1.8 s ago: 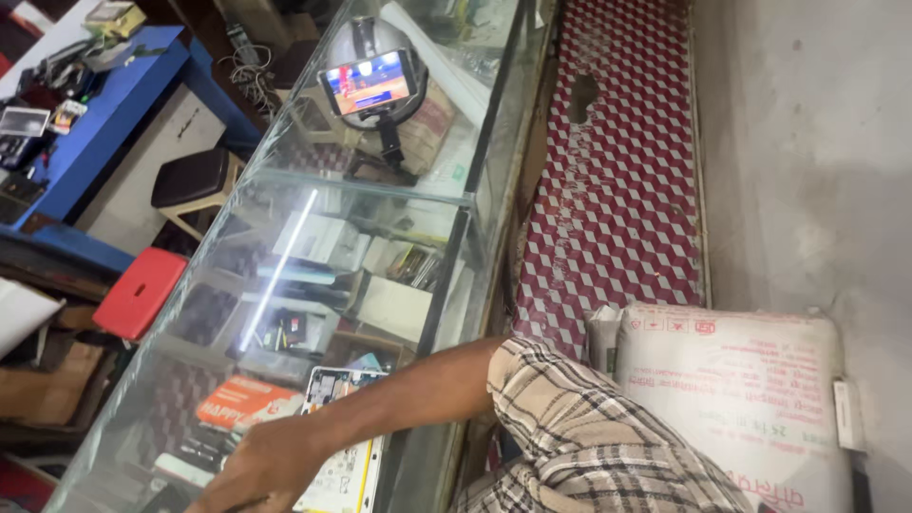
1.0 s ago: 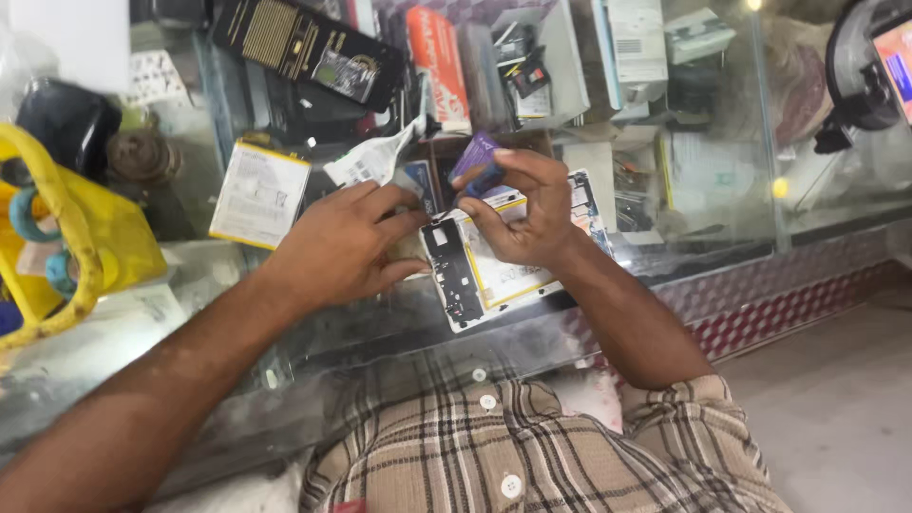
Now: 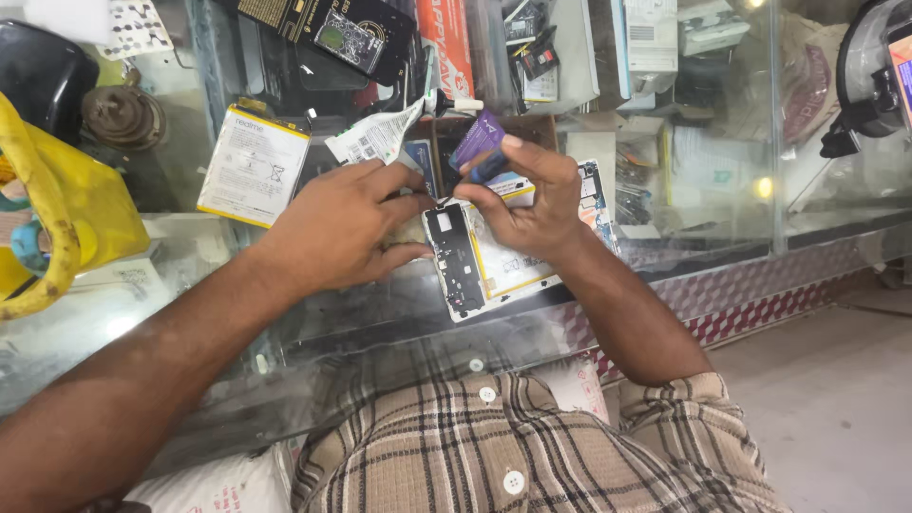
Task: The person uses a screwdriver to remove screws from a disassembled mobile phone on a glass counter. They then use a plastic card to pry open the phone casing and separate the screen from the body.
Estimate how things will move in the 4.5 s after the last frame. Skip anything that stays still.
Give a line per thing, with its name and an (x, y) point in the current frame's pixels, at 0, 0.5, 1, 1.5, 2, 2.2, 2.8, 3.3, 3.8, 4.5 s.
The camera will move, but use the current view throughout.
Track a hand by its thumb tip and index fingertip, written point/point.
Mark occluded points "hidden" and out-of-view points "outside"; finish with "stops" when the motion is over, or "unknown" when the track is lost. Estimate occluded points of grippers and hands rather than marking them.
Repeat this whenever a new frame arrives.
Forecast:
blue-handled screwdriver: (484, 170) (486, 171) (420, 168) (448, 151) hidden hidden hidden hidden hidden (479, 146)
opened white phone with exposed battery: (519, 242) (521, 242) (485, 241) (457, 234) (448, 234) (449, 233) (438, 228) (463, 234) (481, 229) (517, 231)
left hand: (425, 262)/(428, 204) (424, 260)/(429, 207) (393, 258)/(408, 207) (362, 246)/(378, 196) (351, 239)/(364, 193) (356, 240)/(365, 186) (357, 229)/(367, 178) (395, 298)/(378, 190) (409, 300)/(391, 184) (432, 306)/(421, 178)
right hand: (464, 189)/(515, 134) (446, 201)/(502, 140) (408, 202)/(419, 132) (424, 182)/(451, 116) (400, 199)/(409, 150) (398, 203)/(408, 156) (393, 197)/(401, 151) (407, 199)/(418, 145) (412, 200)/(423, 148) (455, 177)/(502, 122)

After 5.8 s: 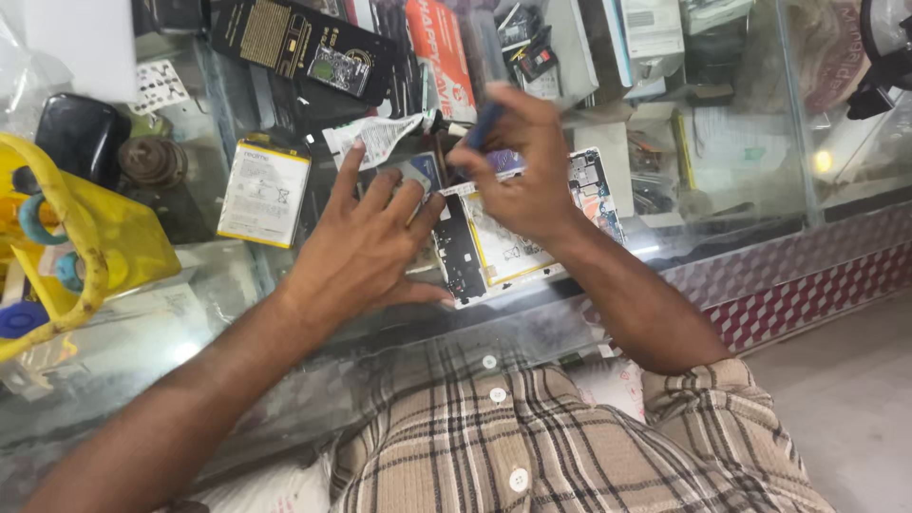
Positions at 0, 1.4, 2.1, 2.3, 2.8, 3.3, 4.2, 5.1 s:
blue-handled screwdriver: (479, 131) (474, 154) (477, 151) (437, 156) hidden hidden (479, 148) (545, 115)
opened white phone with exposed battery: (527, 228) (527, 229) (506, 234) (492, 236) (485, 236) (477, 238) (521, 227) (531, 225)
left hand: (444, 308)/(434, 196) (439, 280)/(433, 197) (424, 294)/(423, 206) (424, 312)/(412, 200) (423, 310)/(390, 197) (412, 303)/(383, 197) (454, 311)/(430, 178) (453, 309)/(433, 182)
right hand: (467, 147)/(518, 80) (451, 178)/(483, 123) (448, 175)/(459, 128) (420, 185)/(438, 122) (409, 201)/(422, 143) (399, 206)/(402, 151) (460, 173)/(496, 118) (508, 134)/(576, 70)

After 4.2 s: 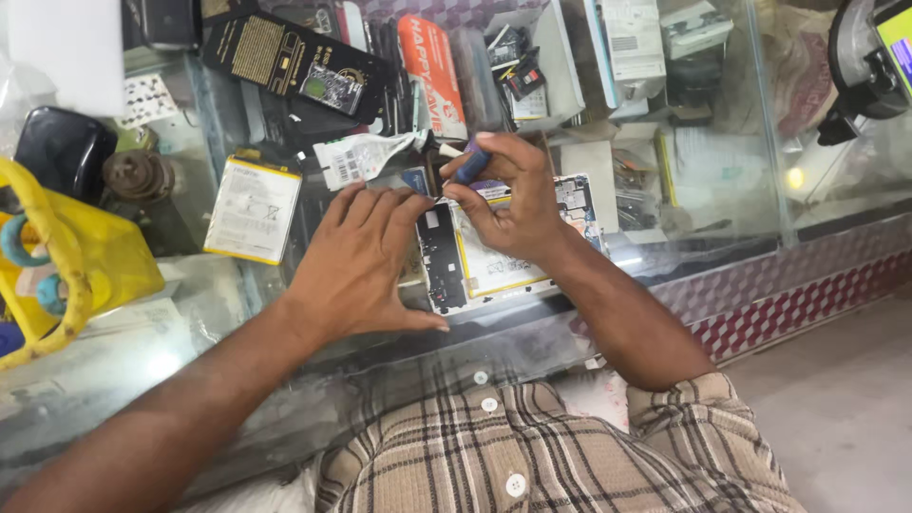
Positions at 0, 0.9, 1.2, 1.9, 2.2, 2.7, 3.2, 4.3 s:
blue-handled screwdriver: (469, 167) (535, 137) (461, 233) (456, 236) (450, 243) (510, 186) (491, 174) (537, 139)
opened white phone with exposed battery: (510, 245) (520, 243) (514, 218) (513, 214) (519, 208) (518, 193) (515, 191) (429, 299)
white glue tube: (358, 158) (358, 158) (359, 143) (355, 139) (355, 129) stops
left hand: (443, 328)/(420, 195) (442, 325)/(423, 199) (433, 290)/(432, 178) (434, 281)/(431, 186) (425, 263)/(429, 178) (427, 258)/(428, 229) (424, 259)/(423, 226) (439, 290)/(445, 208)
right hand: (450, 190)/(486, 139) (498, 154)/(565, 95) (454, 258)/(458, 209) (448, 262)/(447, 205) (447, 263)/(441, 225) (482, 202)/(545, 152) (471, 186)/(507, 138) (511, 156)/(555, 93)

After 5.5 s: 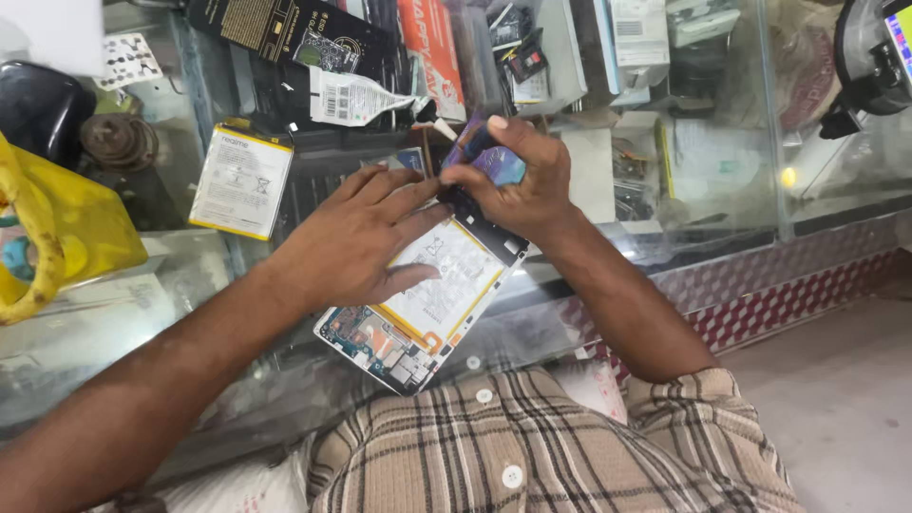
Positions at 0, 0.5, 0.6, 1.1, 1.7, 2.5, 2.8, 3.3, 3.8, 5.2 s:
blue-handled screwdriver: (476, 143) (430, 150) (421, 152) (469, 163) (504, 127) (511, 118) (505, 127) (518, 109) (527, 112) (504, 131)
opened white phone with exposed battery: (425, 288) (431, 296) (436, 289) (433, 302) (430, 307) (429, 301) (431, 305) (434, 303) (432, 307) (426, 284)
left hand: (435, 276)/(445, 208) (416, 284)/(423, 204) (424, 288)/(430, 203) (454, 294)/(470, 210) (474, 276)/(476, 199) (473, 278)/(472, 201) (473, 277)/(472, 200) (473, 272)/(475, 193) (472, 275)/(482, 194) (439, 267)/(452, 184)
right hand: (450, 175)/(499, 124) (413, 185)/(435, 130) (406, 177)/(416, 126) (457, 164)/(452, 138) (498, 145)/(527, 91) (499, 147)/(525, 90) (502, 143)/(523, 90) (507, 133)/(536, 73) (512, 130)/(546, 79) (484, 152)/(521, 97)

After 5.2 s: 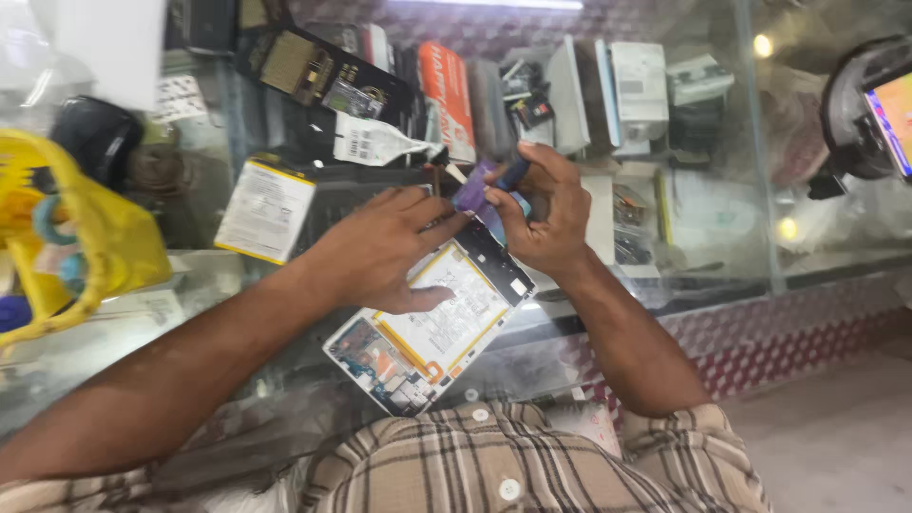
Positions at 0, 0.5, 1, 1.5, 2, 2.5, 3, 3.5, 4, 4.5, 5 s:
blue-handled screwdriver: (510, 175) (528, 156) (536, 164) (524, 188) (513, 184) (522, 197) (548, 168) (553, 161) (533, 175) (511, 172) (487, 169)
left hand: (441, 297)/(459, 220) (466, 285)/(477, 205) (475, 260)/(478, 203) (471, 234)/(464, 216) (464, 216)/(456, 203) (461, 215)/(462, 208) (474, 206)/(468, 201) (469, 198)/(470, 199) (449, 217)/(451, 206) (438, 225)/(441, 208) (418, 209)/(418, 198)
right hand: (491, 193)/(527, 146) (509, 171)/(551, 127) (518, 174)/(559, 132) (507, 202)/(545, 163) (503, 188)/(541, 152) (506, 206)/(535, 173) (533, 179)/(571, 135) (539, 164)/(575, 117) (503, 185)/(550, 123) (488, 183)/(528, 124) (462, 169)/(502, 105)

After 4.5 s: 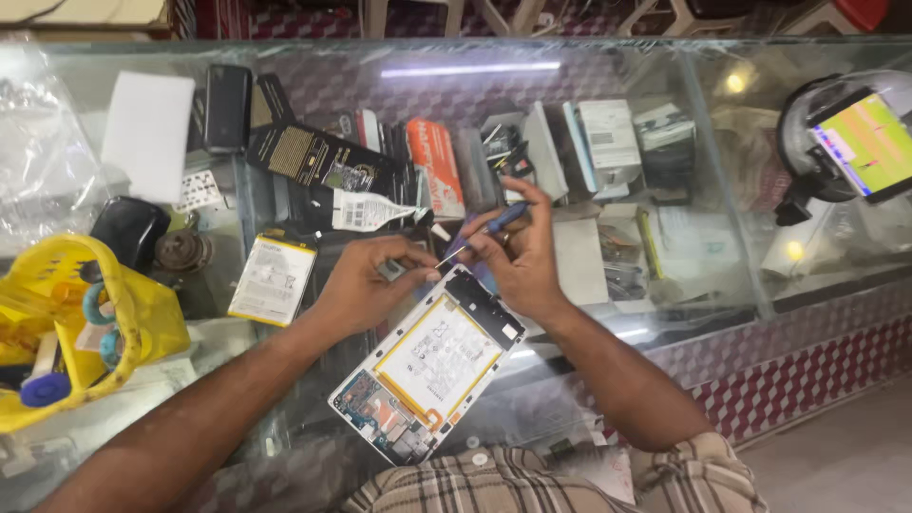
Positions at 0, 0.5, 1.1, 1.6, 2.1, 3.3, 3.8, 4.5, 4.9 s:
blue-handled screwdriver: (494, 225) (472, 225) (453, 223) (479, 223) (534, 197) (524, 223) (532, 231) (541, 240) (545, 232)
left hand: (432, 279)/(434, 263) (413, 266)/(412, 255) (389, 273)/(384, 270) (415, 277)/(409, 271) (432, 289)/(425, 283) (445, 294)/(437, 283) (462, 277)/(462, 269) (467, 268)/(465, 256) (465, 267)/(466, 255)
right hand: (475, 237)/(506, 182) (448, 227)/(480, 168) (441, 231)/(461, 174) (458, 228)/(492, 164) (511, 201)/(561, 145) (505, 228)/(533, 190) (515, 234)/(544, 199) (517, 247)/(555, 211) (522, 240)/(558, 203)

